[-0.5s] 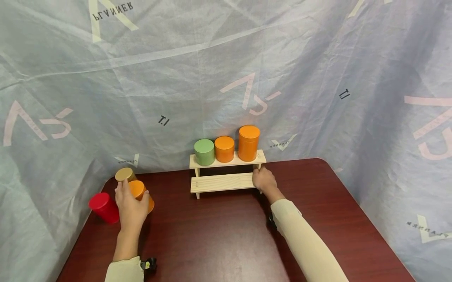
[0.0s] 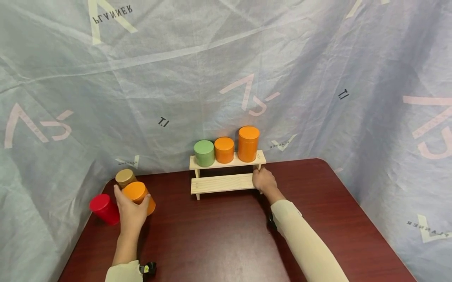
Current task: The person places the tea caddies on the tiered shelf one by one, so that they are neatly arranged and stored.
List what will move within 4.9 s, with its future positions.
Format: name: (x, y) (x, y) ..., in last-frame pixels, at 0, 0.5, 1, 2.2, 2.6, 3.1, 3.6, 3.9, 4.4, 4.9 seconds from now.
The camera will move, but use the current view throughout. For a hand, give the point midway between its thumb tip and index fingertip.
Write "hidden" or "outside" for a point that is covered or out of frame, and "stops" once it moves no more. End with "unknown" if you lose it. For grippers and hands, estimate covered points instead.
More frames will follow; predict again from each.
tall orange tea caddy: (139, 199) (141, 198) (142, 199) (159, 199) (161, 198) (166, 197) (170, 195) (174, 194) (177, 192) (182, 189)
left hand: (134, 190) (137, 196) (143, 198) (159, 194) (161, 194) (167, 193) (171, 191) (174, 190) (179, 188) (184, 185)

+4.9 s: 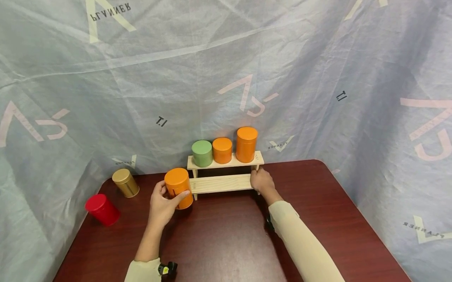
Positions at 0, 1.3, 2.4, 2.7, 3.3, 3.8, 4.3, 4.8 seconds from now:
tall orange tea caddy: (179, 189) (192, 184) (200, 179) (202, 176) stops
left hand: (182, 185) (196, 183) (204, 177) (206, 177) stops

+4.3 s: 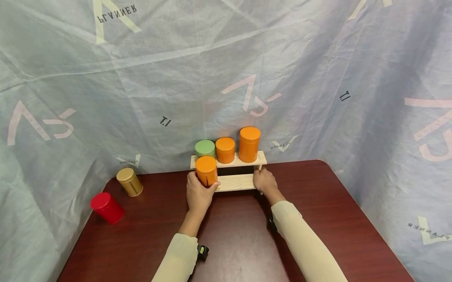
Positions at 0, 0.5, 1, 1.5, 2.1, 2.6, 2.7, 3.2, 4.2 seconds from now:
left hand: (212, 177) (211, 177) (202, 183) (195, 186) (177, 188) (164, 190) (162, 190) (155, 193) (126, 192)

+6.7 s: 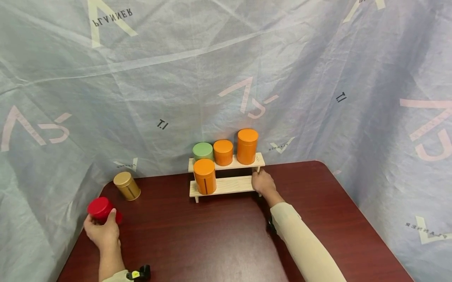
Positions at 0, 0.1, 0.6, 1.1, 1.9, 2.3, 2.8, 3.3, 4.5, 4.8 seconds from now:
red tea caddy: (105, 212) (106, 212) (116, 204) (128, 203) (141, 201) (144, 200) (148, 199) (154, 195) (172, 191) (181, 192)
left hand: (105, 211) (105, 210) (113, 204) (124, 201) (138, 199) (141, 197) (146, 195) (151, 191) (171, 187) (180, 188)

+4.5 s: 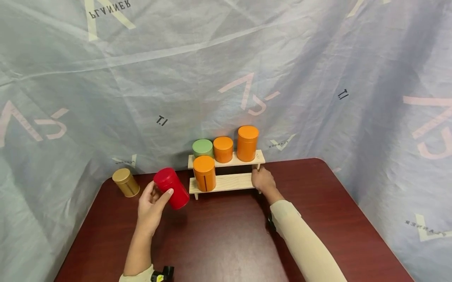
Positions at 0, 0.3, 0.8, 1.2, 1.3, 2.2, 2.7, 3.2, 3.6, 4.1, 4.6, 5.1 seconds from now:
red tea caddy: (172, 189) (180, 189) (193, 192) (199, 193) (201, 193) (214, 194) (221, 194) (225, 190) (227, 188) (227, 185) (228, 181) (229, 177)
left hand: (170, 185) (179, 186) (193, 188) (199, 189) (202, 190) (216, 191) (222, 191) (228, 189) (230, 187) (230, 183) (229, 178) (230, 176)

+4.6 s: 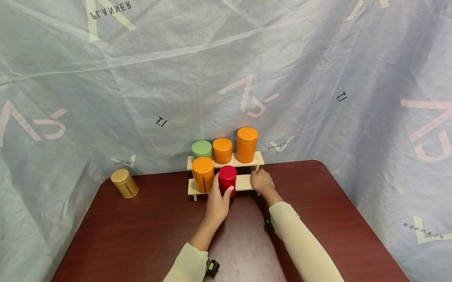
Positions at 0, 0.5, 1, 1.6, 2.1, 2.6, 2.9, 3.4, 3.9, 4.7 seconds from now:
left hand: (229, 179) (229, 177) (229, 174) (227, 173) (226, 171) (227, 175) (227, 175) (227, 176) (229, 182) (230, 191)

